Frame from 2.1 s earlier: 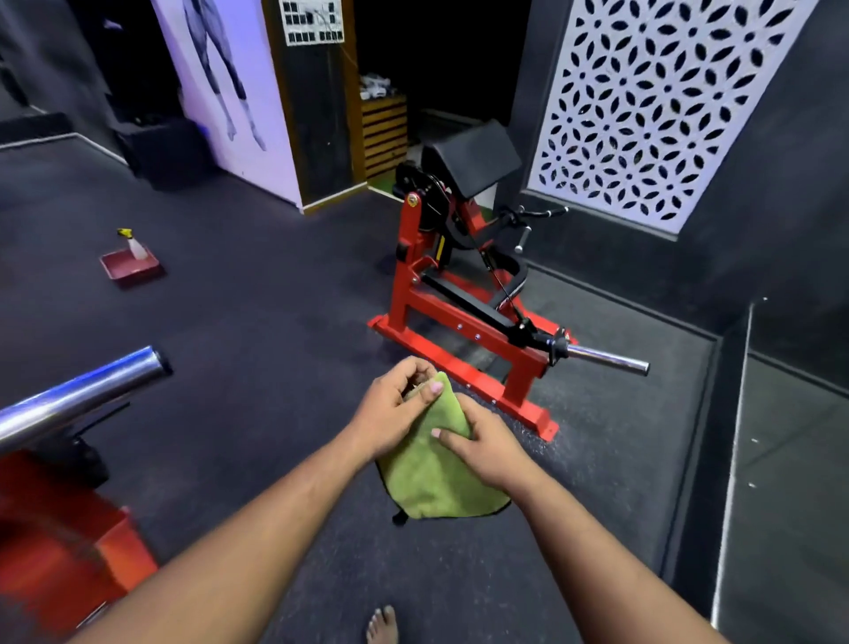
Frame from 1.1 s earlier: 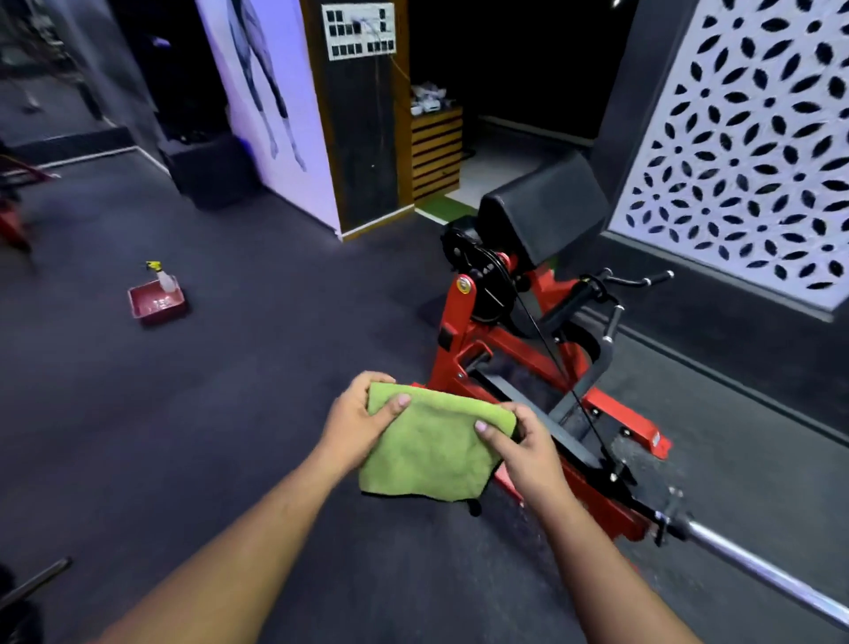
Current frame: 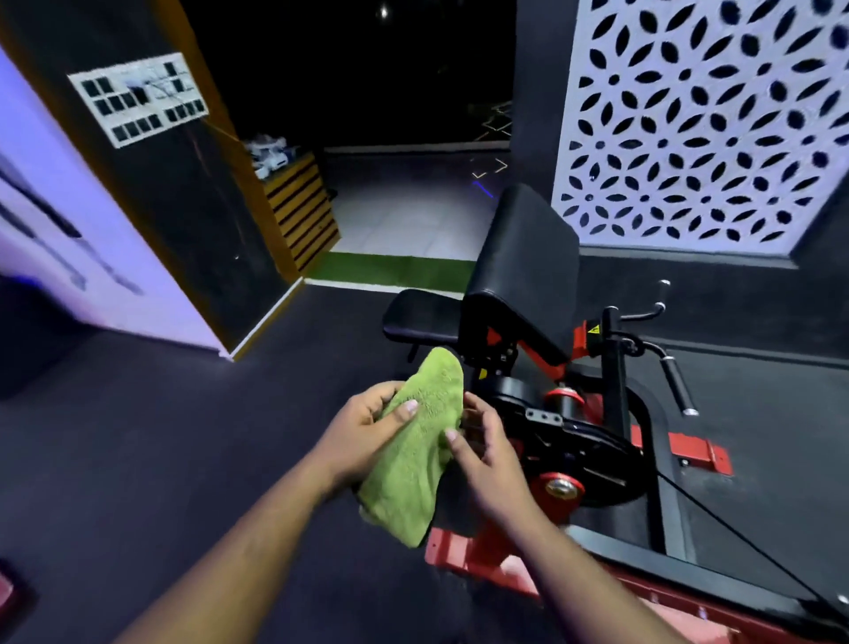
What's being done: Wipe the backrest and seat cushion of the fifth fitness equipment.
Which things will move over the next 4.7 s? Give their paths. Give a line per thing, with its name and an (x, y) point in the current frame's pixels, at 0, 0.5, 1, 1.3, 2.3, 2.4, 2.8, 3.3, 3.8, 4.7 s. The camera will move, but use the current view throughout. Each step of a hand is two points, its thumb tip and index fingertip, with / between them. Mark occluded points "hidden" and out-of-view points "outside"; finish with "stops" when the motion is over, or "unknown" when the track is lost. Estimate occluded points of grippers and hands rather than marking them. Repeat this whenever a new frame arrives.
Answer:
green microfiber cloth: (414, 446) (440, 315) (472, 267) (491, 268) (542, 219) (542, 222) (533, 202) (542, 214) (551, 229) (541, 222)
left hand: (414, 405)/(424, 396) (437, 283)/(447, 271) (458, 273)/(468, 266) (462, 268)/(469, 264) (521, 198)/(513, 194) (521, 191)/(513, 191) stops
right hand: (443, 435)/(461, 398) (457, 274)/(457, 282) (470, 247)/(500, 233) (472, 266)/(493, 247) (526, 197)/(544, 197) (524, 209)/(542, 206) (518, 194)/(524, 184) (531, 207)/(536, 199) (541, 220)/(551, 218) (526, 217)/(532, 210)

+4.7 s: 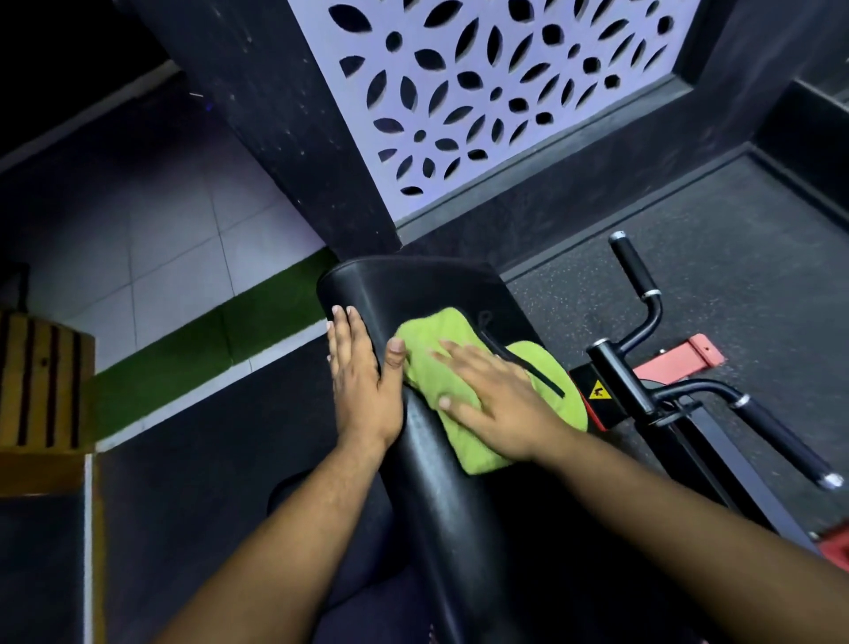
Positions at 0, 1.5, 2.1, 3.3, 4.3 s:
green microfiber cloth: (480, 388) (544, 535) (515, 365) (555, 592) outside
left hand: (394, 338)/(349, 308) (492, 509)/(443, 397) (501, 466)/(462, 375) (493, 492)/(480, 390) (445, 493)/(480, 410)
right hand: (444, 402)/(430, 350) (497, 517)/(504, 457) (493, 343)/(509, 322) (497, 524)/(530, 495) (493, 626)/(557, 586)

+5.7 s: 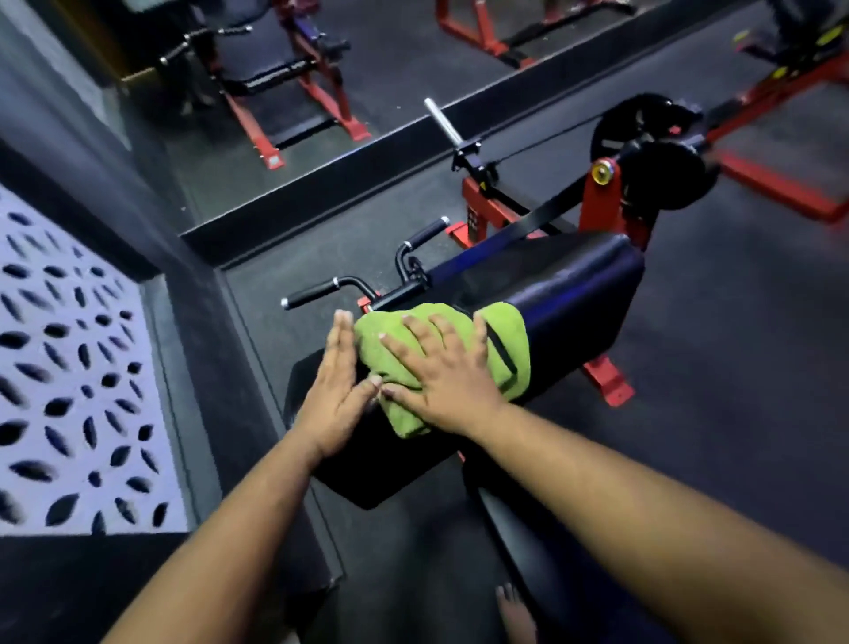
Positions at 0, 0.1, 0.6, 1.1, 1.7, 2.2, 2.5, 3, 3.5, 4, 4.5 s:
green microfiber cloth: (444, 361) (459, 348) (390, 419) (421, 447) (456, 443) (517, 402) (539, 328) (590, 318) (603, 279) (581, 354) (589, 277)
left hand: (379, 375)/(343, 317) (373, 370)/(342, 312) (357, 396)/(361, 337) (361, 461)/(387, 385) (363, 460)/(387, 382) (449, 407)/(461, 334) (512, 363)/(512, 294) (552, 361)/(552, 287) (553, 359)/(545, 284) (552, 361)/(545, 286) (545, 329)/(517, 250)
right hand: (386, 388)/(385, 339) (414, 367)/(416, 321) (342, 427)/(390, 398) (417, 442)/(449, 436) (475, 423)/(476, 416) (548, 373)/(543, 378) (515, 313)/(554, 296) (586, 303)/(610, 300) (582, 259)/(614, 240) (601, 328)/(588, 344) (556, 258)/(573, 244)

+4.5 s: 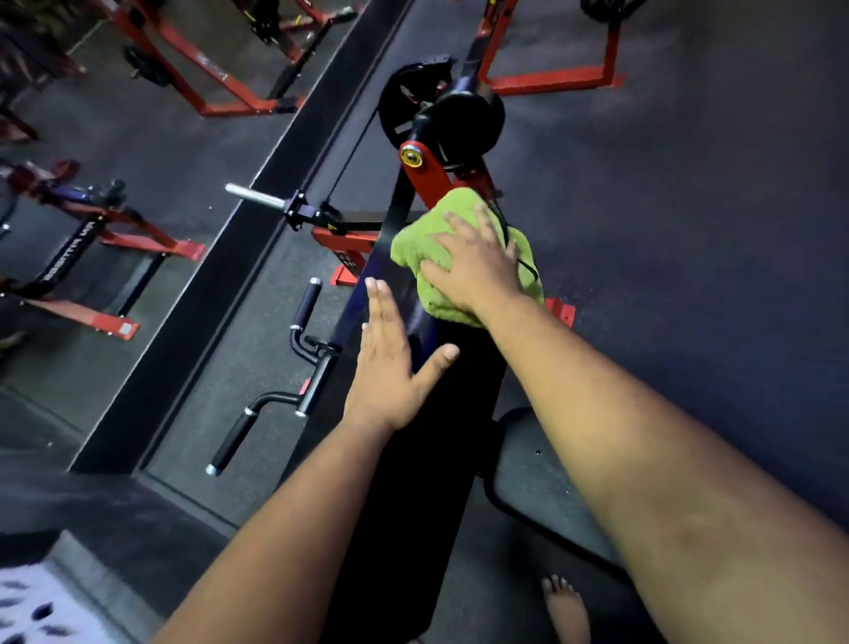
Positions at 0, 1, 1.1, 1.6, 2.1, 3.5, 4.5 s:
green microfiber cloth: (464, 259) outside outside outside outside outside outside
left hand: (454, 345)/(379, 283) outside outside outside outside outside outside
right hand: (423, 263)/(430, 239) outside outside outside outside outside outside

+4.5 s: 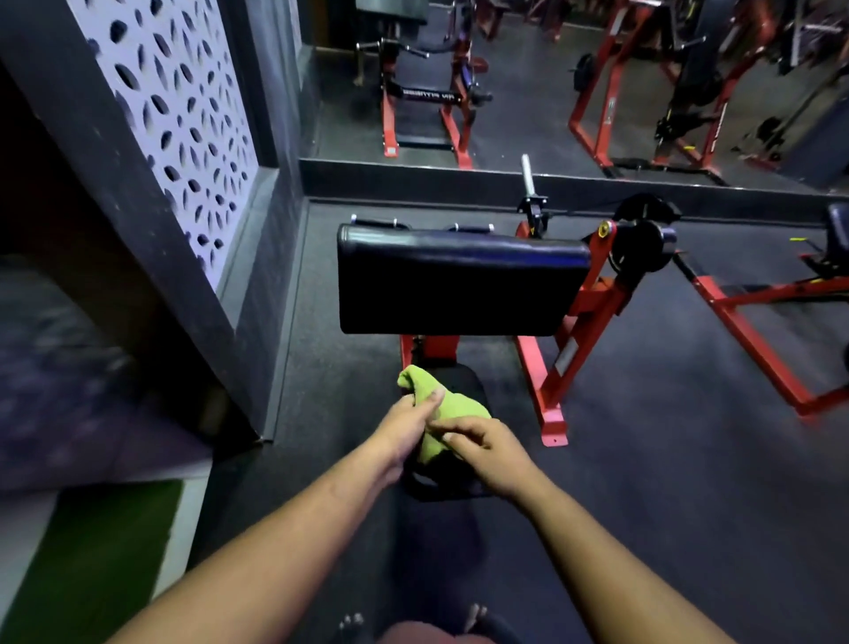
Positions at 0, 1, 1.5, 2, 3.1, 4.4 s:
green microfiber cloth: (443, 414) (484, 434) (475, 413) (459, 382) (458, 404) (468, 448)
left hand: (442, 392)/(449, 406) (435, 431)/(419, 414) (434, 436)/(419, 412) (434, 437)/(419, 412) (430, 433)/(415, 407) (414, 441)/(403, 420)
right hand: (447, 439)/(433, 430) (456, 443)/(476, 413) (444, 415)/(460, 385) (440, 381)/(446, 361) (442, 420)/(440, 391) (438, 461)/(448, 428)

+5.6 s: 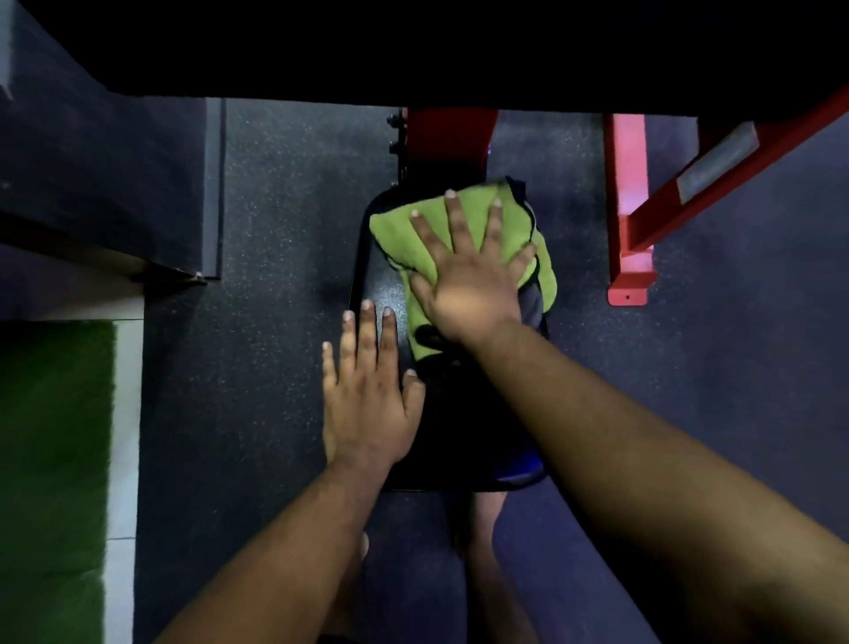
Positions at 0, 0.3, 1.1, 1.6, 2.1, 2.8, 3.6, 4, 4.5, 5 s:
green microfiber cloth: (464, 262) (494, 380) (491, 251) (480, 245) (396, 370) (520, 370) (461, 233) (436, 253) (469, 443) outside
left hand: (407, 375)/(381, 315) (407, 375)/(381, 315) (407, 376)/(382, 314) (403, 371)/(370, 310) (300, 405)/(267, 350) (410, 385)/(379, 323) (397, 386)/(356, 322) (374, 395)/(329, 330) (389, 511)/(355, 435) outside
right hand: (410, 274)/(421, 211) (454, 414)/(459, 341) (470, 251)/(484, 192) (428, 231)/(453, 183) (339, 436)/(327, 379) (485, 372)/(513, 310) (394, 247)/(399, 191) (376, 280)/(375, 223) (468, 526)/(417, 463) outside

